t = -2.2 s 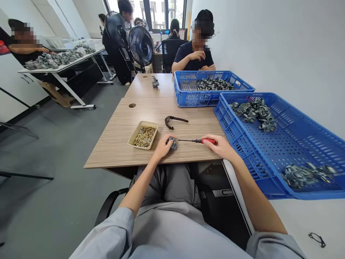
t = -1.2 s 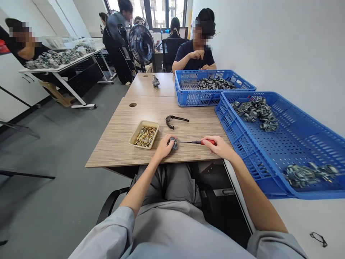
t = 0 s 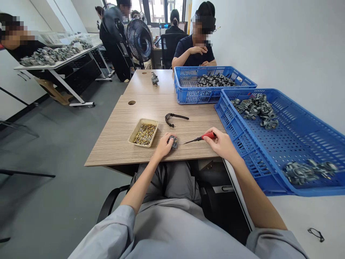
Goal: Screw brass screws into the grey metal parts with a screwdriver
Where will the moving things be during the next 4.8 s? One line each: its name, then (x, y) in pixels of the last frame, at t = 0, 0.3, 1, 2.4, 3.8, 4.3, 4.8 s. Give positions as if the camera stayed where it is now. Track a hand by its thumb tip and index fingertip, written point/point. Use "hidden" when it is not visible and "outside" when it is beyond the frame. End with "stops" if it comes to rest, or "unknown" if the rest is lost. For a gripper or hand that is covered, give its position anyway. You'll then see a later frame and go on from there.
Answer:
red-handled screwdriver: (202, 138) (200, 138) (195, 139) (194, 140) (199, 135) (197, 134) (194, 135)
left hand: (172, 138)/(176, 138) (171, 138)/(175, 139) (172, 139)/(175, 139) (170, 138)/(174, 139) (170, 137)/(173, 137) (174, 140)/(170, 131) (174, 142)/(169, 130)
right hand: (203, 137)/(206, 138) (202, 136)/(207, 140) (198, 138)/(200, 140) (198, 142)/(198, 141) (203, 135)/(206, 136) (200, 138)/(196, 133) (195, 141)/(193, 134)

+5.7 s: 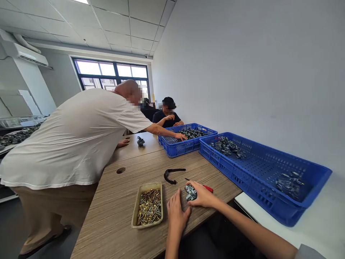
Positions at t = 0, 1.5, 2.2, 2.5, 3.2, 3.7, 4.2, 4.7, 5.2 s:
left hand: (186, 206)/(179, 190) (188, 199)/(181, 191) (188, 201)/(180, 192) stops
right hand: (190, 205)/(185, 187) outside outside (291, 157)/(299, 153) (220, 153)/(223, 148) (223, 154)/(225, 146) (222, 153)/(225, 146) (224, 152)/(227, 147) (220, 147)/(222, 143)

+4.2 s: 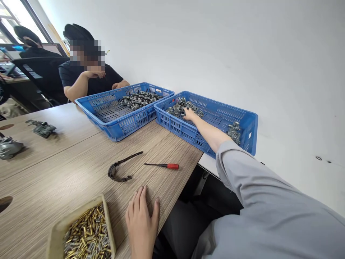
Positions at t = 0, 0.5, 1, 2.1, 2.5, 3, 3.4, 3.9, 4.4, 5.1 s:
left hand: (153, 199)/(145, 186) (152, 199)/(145, 187) (152, 199)/(146, 188) (156, 200)/(141, 190) (154, 200)/(142, 188) (153, 200)/(144, 189) (155, 201)/(145, 189) (155, 201)/(145, 189) (103, 257)/(110, 238) outside/(100, 253)
right hand: (181, 119)/(183, 110) (183, 118)/(185, 111) (180, 112)/(181, 108) (159, 191)/(158, 181) (160, 189)/(156, 180) (160, 190)/(156, 180) stops

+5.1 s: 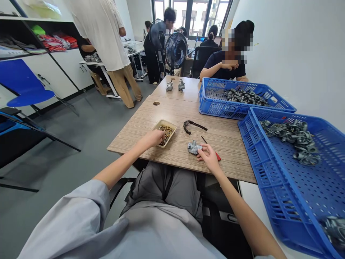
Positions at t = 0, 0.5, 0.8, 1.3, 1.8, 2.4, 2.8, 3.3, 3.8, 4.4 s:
red-handled screwdriver: (212, 149) (212, 149) (212, 149) (212, 149) (212, 149) (212, 149) (212, 149) (212, 149) (210, 149) (228, 138)
brass screw: hidden (163, 132) (167, 127) (188, 143) hidden hidden hidden hidden hidden hidden
left hand: (159, 140)/(162, 140) (164, 137)/(165, 135) (168, 129)/(169, 128) (188, 145)/(189, 145) (194, 148)/(195, 148) (194, 150)/(197, 148) (194, 149)/(195, 148) (193, 146)/(194, 146) (190, 144)/(191, 145) (191, 145)/(192, 144)
right hand: (198, 150)/(200, 147) (198, 149)/(200, 147) (198, 149)/(200, 147) (198, 149)/(200, 146) (198, 149)/(201, 145) (198, 148)/(201, 146) (198, 149)/(201, 145) (203, 147)/(204, 141) (214, 155)/(215, 154) (236, 143)/(229, 138)

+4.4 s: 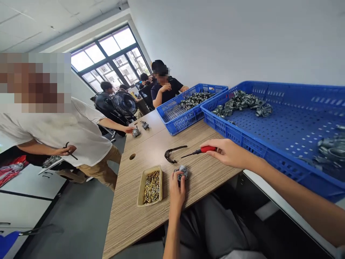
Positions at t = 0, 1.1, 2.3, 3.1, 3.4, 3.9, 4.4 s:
red-handled screwdriver: (199, 151) (197, 166) (196, 168) stops
right hand: (206, 152)/(200, 150) (206, 167)/(200, 166) (200, 168)/(200, 167) (198, 168)/(204, 170) (198, 172)/(200, 170) (202, 174)/(197, 168) (199, 173)/(200, 165)

